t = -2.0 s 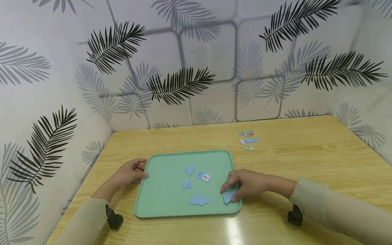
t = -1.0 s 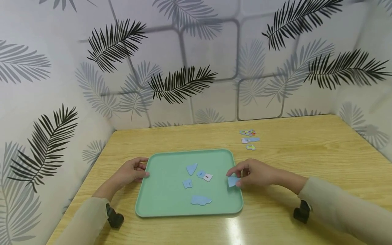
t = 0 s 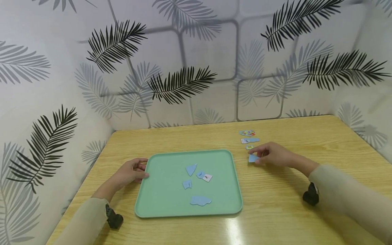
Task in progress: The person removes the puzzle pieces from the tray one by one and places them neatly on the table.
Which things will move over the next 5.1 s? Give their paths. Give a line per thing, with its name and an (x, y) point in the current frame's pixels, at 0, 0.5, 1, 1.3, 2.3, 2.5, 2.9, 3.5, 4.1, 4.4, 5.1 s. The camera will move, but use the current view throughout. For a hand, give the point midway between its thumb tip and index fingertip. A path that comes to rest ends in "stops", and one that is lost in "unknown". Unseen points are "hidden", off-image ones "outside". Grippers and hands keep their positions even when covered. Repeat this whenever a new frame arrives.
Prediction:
right hand: (249, 155) (249, 152) (248, 152) (249, 152) (248, 152) (248, 152) (249, 152) (250, 150) (242, 152) (235, 156) (215, 165)

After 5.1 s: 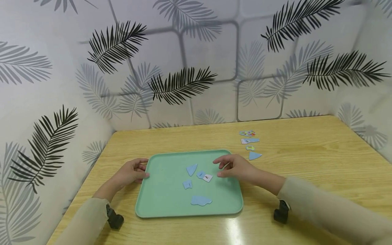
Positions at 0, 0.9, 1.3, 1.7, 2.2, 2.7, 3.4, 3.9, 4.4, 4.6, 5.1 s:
blue and white printed puzzle piece: (205, 176) (205, 176) (205, 176) (205, 177) (204, 177) (206, 176) (217, 171) (229, 167) (245, 165) (252, 166) (258, 164)
right hand: (215, 165) (204, 171) (203, 172) (203, 173) (203, 173) (205, 172) (215, 167) (227, 163) (242, 162) (247, 162) (253, 161)

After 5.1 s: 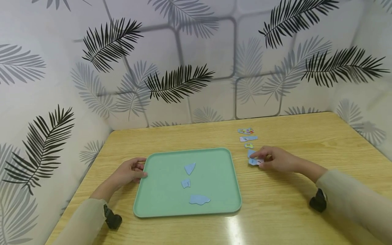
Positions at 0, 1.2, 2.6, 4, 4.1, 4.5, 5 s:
right hand: (251, 159) (251, 159) (252, 159) (229, 162) (225, 165) (211, 176) (198, 188)

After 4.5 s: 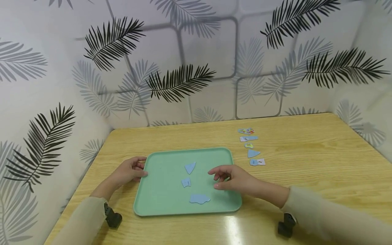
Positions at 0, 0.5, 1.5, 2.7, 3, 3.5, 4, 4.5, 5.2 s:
long wavy blue puzzle piece: (200, 199) (200, 199) (199, 199) (199, 199) (200, 198) (207, 194) (215, 187) (228, 180) (252, 177)
right hand: (212, 176) (199, 187) (197, 194) (198, 194) (199, 191) (204, 188) (212, 182) (224, 176) (246, 172)

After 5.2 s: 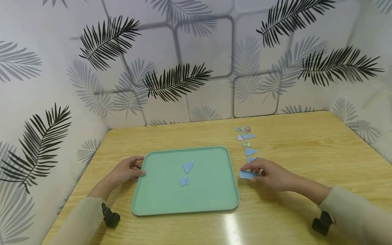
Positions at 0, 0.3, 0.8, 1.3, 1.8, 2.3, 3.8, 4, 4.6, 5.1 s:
long wavy blue puzzle piece: (249, 176) (256, 175) (261, 172) (261, 169) (261, 169) (260, 169) (253, 169) hidden hidden hidden
right hand: (243, 171) (249, 170) (253, 168) (253, 166) (252, 165) (253, 165) (243, 162) (236, 160) (215, 158) (201, 159)

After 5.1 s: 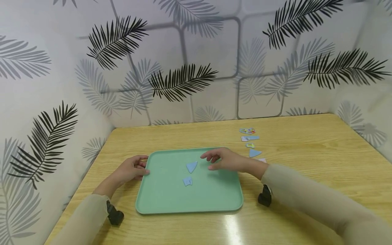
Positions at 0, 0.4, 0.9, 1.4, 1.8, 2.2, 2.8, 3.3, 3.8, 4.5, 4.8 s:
blue triangular puzzle piece: (192, 167) (192, 167) (192, 167) (191, 167) (191, 167) (191, 167) (192, 167) (195, 166) (202, 166) (215, 166) (224, 166)
right hand: (205, 159) (199, 159) (194, 160) (191, 162) (191, 164) (191, 165) (192, 165) (195, 163) (201, 163) (214, 162) (223, 162)

